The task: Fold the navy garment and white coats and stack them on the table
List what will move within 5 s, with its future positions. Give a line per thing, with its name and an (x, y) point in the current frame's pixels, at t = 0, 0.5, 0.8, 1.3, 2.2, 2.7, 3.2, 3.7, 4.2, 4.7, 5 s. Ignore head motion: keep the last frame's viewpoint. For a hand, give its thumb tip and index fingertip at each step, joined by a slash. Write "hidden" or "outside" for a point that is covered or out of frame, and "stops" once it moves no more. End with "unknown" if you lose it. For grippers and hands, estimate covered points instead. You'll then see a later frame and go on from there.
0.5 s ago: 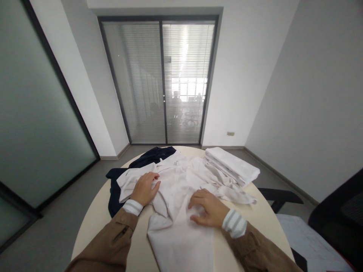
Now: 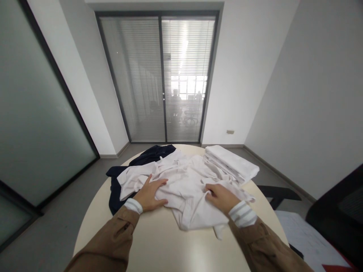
white button-up coat: (183, 189) (184, 183) (182, 180) (182, 175) (183, 190) (184, 211) (185, 214) (185, 215) (183, 212) (183, 204) (183, 202)
left hand: (166, 202)/(169, 181) (161, 186)/(165, 181) (160, 186)/(163, 185) (159, 184)/(164, 178) (163, 195)/(159, 199) (156, 189)/(161, 188) (152, 228)/(164, 194) (150, 269)/(174, 212) (159, 166)/(156, 162) (165, 167)/(159, 168) (165, 172)/(166, 166)
right hand: (209, 196)/(209, 198) (214, 186)/(208, 184) (189, 233)/(179, 210) (207, 178)/(203, 180) (206, 189)/(201, 194) (218, 213)/(210, 202) (237, 256)/(213, 202) (230, 263)/(211, 218) (207, 182)/(207, 181) (203, 170)/(205, 161) (202, 170)/(207, 167)

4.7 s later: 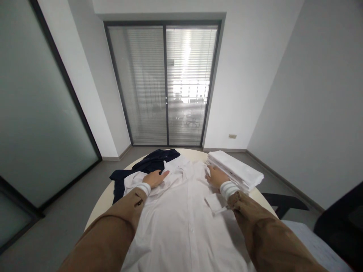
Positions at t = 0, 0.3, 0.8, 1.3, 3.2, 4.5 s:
white button-up coat: (186, 211) (186, 209) (186, 208) (185, 204) (180, 214) (179, 220)
left hand: (169, 172)/(162, 173) (168, 177)/(169, 171) (171, 169)/(166, 168) (171, 167)/(174, 164) (125, 152)/(127, 147) (137, 189)/(143, 179)
right hand: (207, 176)/(208, 167) (205, 177)/(210, 173) (204, 172)/(204, 171) (196, 168)/(194, 163) outside/(124, 266) (193, 192)/(178, 174)

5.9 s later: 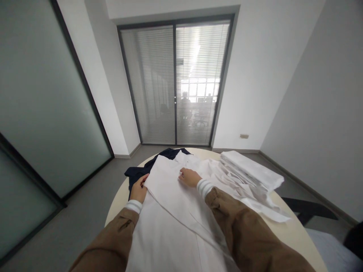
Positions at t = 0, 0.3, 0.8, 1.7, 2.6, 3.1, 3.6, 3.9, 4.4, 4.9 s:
white button-up coat: (183, 210) (179, 207) (185, 210) (198, 219) (196, 215) (196, 214) (202, 217) (201, 217) (203, 216) (201, 218)
left hand: (147, 183)/(148, 174) (148, 183)/(150, 176) (148, 183)/(151, 180) (207, 206)/(203, 191) (201, 192)/(199, 183) (215, 215)/(219, 212) (186, 186)/(187, 186) (190, 192)/(185, 190) (204, 200)/(201, 195) (182, 222)/(187, 195)
right hand: (180, 177)/(181, 173) (173, 172)/(174, 173) (188, 190)/(185, 180) (233, 199)/(227, 197) (215, 198)/(208, 198) (242, 178)/(238, 180) (236, 200)/(226, 184) (233, 191)/(229, 189) (241, 191)/(234, 187) (240, 190)/(233, 186)

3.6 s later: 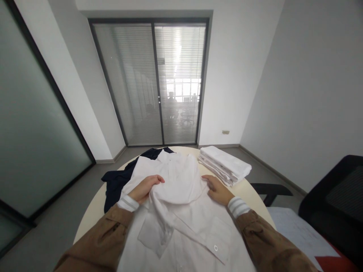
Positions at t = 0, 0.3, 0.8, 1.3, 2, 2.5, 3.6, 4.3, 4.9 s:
white button-up coat: (178, 210) (178, 210) (181, 209) (178, 211) (178, 212) (177, 213) (176, 211) (178, 203) (180, 197)
left hand: (160, 183)/(163, 182) (167, 188)/(164, 186) (178, 194)/(178, 190) (155, 218)/(165, 191) (160, 220)/(162, 208) (140, 237)/(146, 221) (165, 197)/(170, 191) (181, 180)/(181, 173) (192, 164)/(195, 158)
right hand: (211, 190)/(202, 177) (209, 182)/(205, 180) (216, 181)/(210, 178) (215, 180)/(210, 178) (215, 181)/(210, 179) (215, 181)/(210, 179) (159, 251)/(160, 247) (207, 174)/(207, 169) (209, 172)/(205, 170)

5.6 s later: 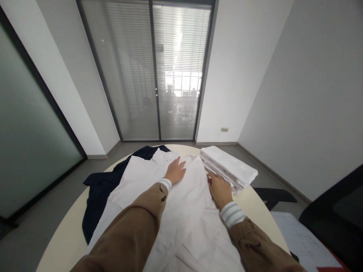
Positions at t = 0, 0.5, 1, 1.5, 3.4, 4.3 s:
white button-up coat: (175, 208) (171, 208) (167, 204) stops
left hand: (185, 170)/(185, 164) (158, 165)/(156, 159) (153, 163)/(154, 159) (156, 157)/(157, 155) (155, 163)/(155, 161) (151, 166)/(154, 160)
right hand: (211, 179)/(208, 176) (194, 180)/(192, 173) (190, 166)/(189, 162) (188, 163)/(187, 157) (174, 170)/(173, 161) (181, 160)/(179, 155)

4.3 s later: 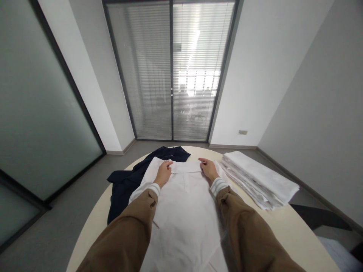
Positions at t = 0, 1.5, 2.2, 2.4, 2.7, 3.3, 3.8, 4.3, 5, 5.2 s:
white button-up coat: (184, 212) (183, 214) (183, 214) (184, 213) (184, 215) (178, 221) (179, 228) (179, 228) (177, 229) (176, 228)
left hand: (170, 168)/(173, 162) (170, 162)/(171, 163) (169, 164)/(170, 159) (171, 163)/(171, 160) (179, 171)/(175, 164) (151, 169)/(146, 163) (145, 175)/(142, 175) (159, 176)/(158, 171) (156, 170)/(155, 176) (155, 169)/(154, 175)
right hand: (201, 164)/(198, 159) (201, 170)/(195, 164) (200, 170)/(194, 166) (199, 170)/(193, 165) (191, 171)/(191, 164) (184, 176)/(185, 167) (176, 189)/(178, 176) (179, 187)/(177, 177) (164, 189)/(166, 177) (159, 192)/(163, 178)

